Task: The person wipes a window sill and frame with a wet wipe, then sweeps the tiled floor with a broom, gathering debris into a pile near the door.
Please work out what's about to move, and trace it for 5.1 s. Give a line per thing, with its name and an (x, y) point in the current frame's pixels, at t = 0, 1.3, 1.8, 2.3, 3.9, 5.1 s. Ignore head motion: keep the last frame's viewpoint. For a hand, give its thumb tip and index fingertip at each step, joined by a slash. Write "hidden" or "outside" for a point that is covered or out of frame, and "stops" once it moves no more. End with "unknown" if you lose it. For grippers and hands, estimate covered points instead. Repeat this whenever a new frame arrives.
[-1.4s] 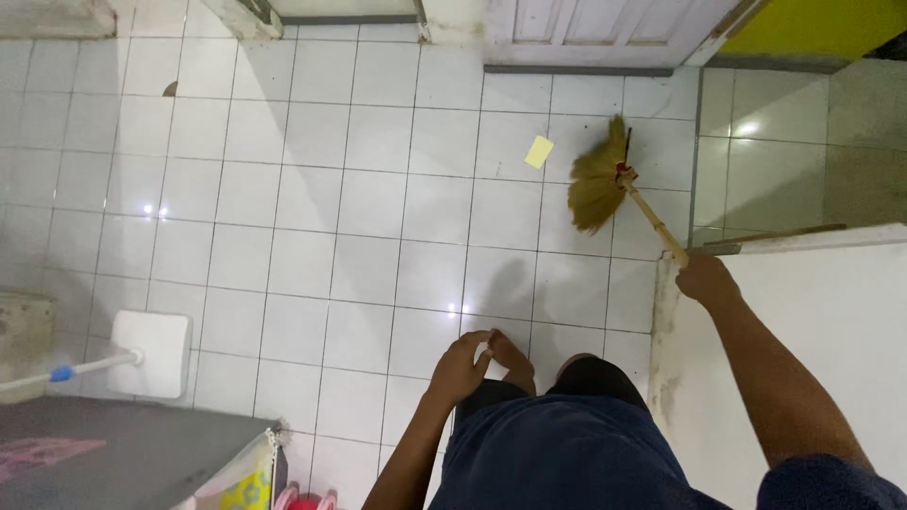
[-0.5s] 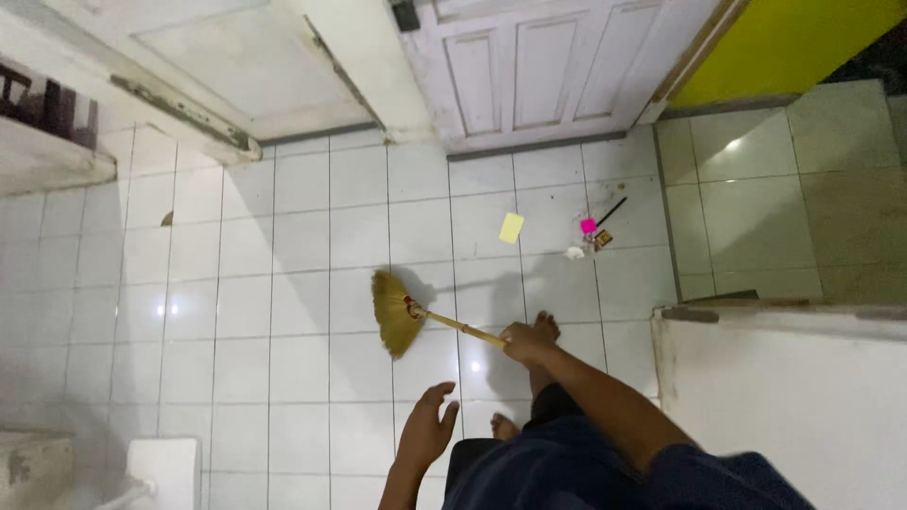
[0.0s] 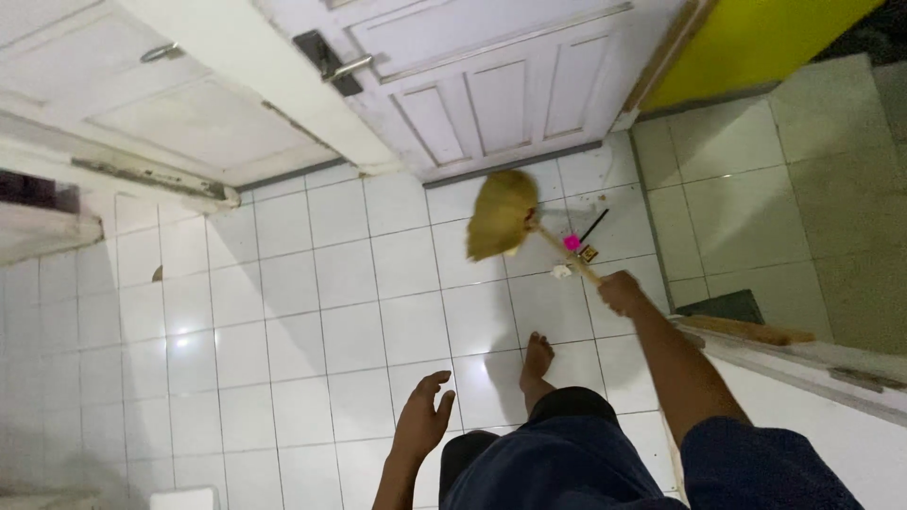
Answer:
straw broom with bamboo handle: (537, 227) (630, 222) (505, 332) (637, 290) hidden (623, 277)
pale yellow paper note: (512, 251) (621, 223) stops
small bright pink piece: (571, 242) (571, 242) (571, 242) (628, 264) (619, 192) (619, 192)
thin black stick: (594, 225) (594, 225) (594, 225) (653, 255) (647, 180) (647, 180)
small brown printed wrapper: (587, 254) (587, 254) (587, 254) (646, 275) (657, 198) (657, 198)
left hand: (452, 393)/(446, 374) (493, 356)/(497, 339) (528, 380)/(537, 359) (534, 364)/(539, 346) (469, 281)/(481, 276) (486, 289)/(497, 281)
right hand: (597, 287)/(597, 289) (725, 379)/(724, 375) (584, 414)/(580, 403) (681, 384)/(686, 381) unknown

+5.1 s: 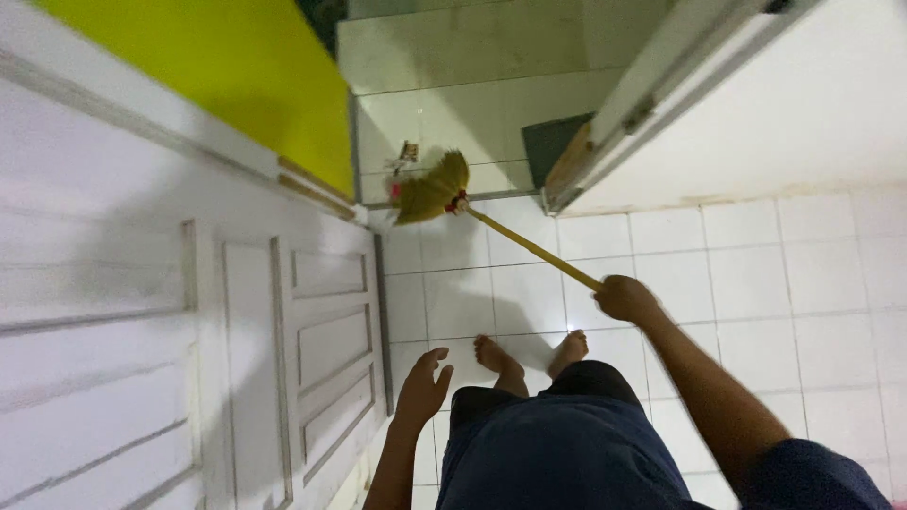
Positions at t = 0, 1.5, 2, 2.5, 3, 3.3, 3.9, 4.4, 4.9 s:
straw broom with bamboo handle: (466, 208) (600, 240) (543, 240) (690, 351) (661, 359) (558, 280) (459, 192) (448, 204) (446, 247)
left hand: (449, 367)/(444, 350) (510, 312)/(502, 297) (500, 330)/(497, 315) (503, 334)/(507, 317) (476, 338)/(482, 323) (453, 316)/(453, 300) (425, 311)/(424, 294) (445, 279)/(437, 266) (498, 261)/(483, 252)
right hand: (595, 297)/(608, 297) (598, 334)/(605, 331) (618, 356)/(614, 352) (710, 493)/(716, 502) (618, 417)/(620, 426) (550, 358)/(564, 334) (494, 256)/(499, 266) (609, 243)/(621, 250) (544, 194)/(547, 195)

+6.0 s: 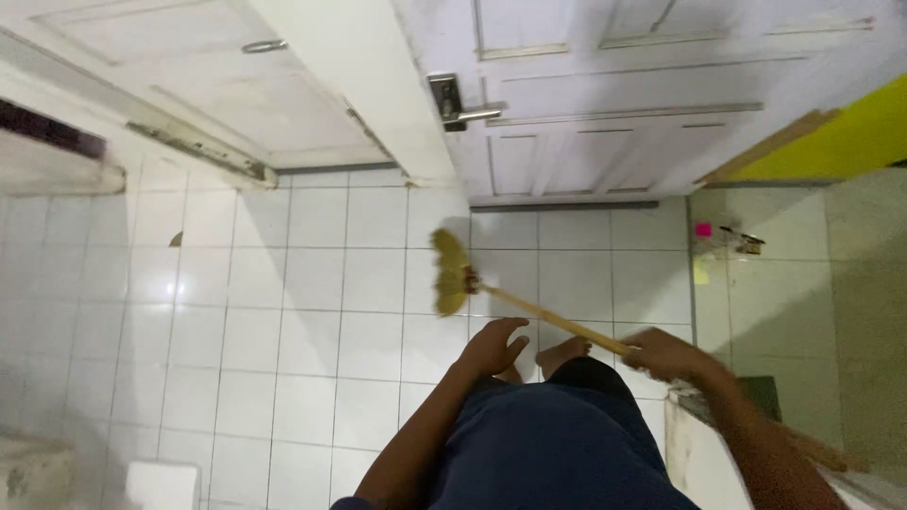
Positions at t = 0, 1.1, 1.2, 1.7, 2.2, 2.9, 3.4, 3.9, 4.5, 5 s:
straw broom with bamboo handle: (482, 286) (705, 256) (713, 253) (580, 257) (492, 274) (451, 345) (412, 440) outside stops
left hand: (526, 342)/(525, 323) (489, 303)/(494, 297) (494, 294)/(497, 297) (514, 292)/(510, 293) (494, 343)/(487, 326) (455, 443)/(449, 428) outside outside outside outside
right hand: (621, 359)/(620, 358) (720, 329)/(735, 334) (730, 327)/(747, 330) (714, 253)/(726, 259) (545, 210)/(545, 203) (513, 170)/(536, 145) (445, 199)/(460, 173) (359, 481)/(333, 448) outside outside

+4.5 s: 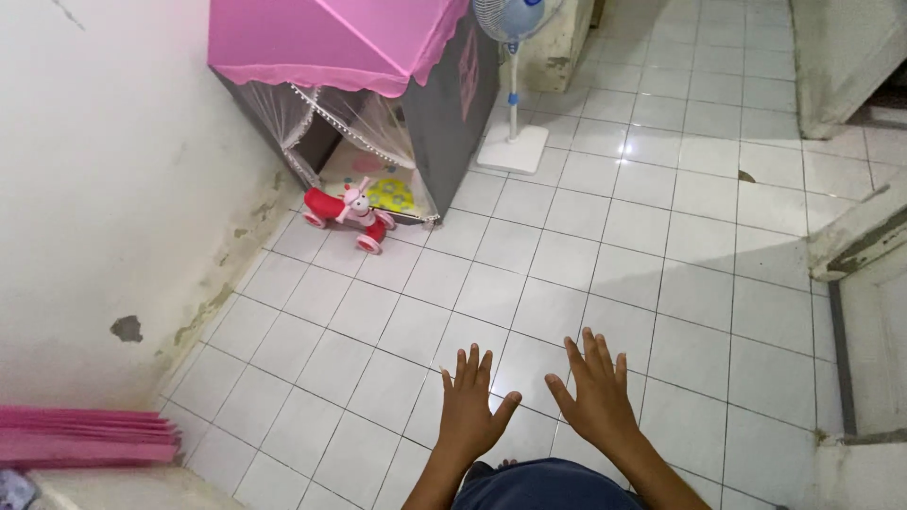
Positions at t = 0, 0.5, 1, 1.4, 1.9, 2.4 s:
left hand: (520, 394)/(485, 353) (553, 382)/(519, 337) (579, 379)/(544, 333) (592, 396)/(559, 343) (633, 509)/(698, 465) unknown
right hand: (549, 379)/(571, 341) (575, 373)/(601, 331) (611, 376)/(640, 335) (621, 384)/(651, 340) (613, 434)/(644, 387) (682, 471)/(718, 425)

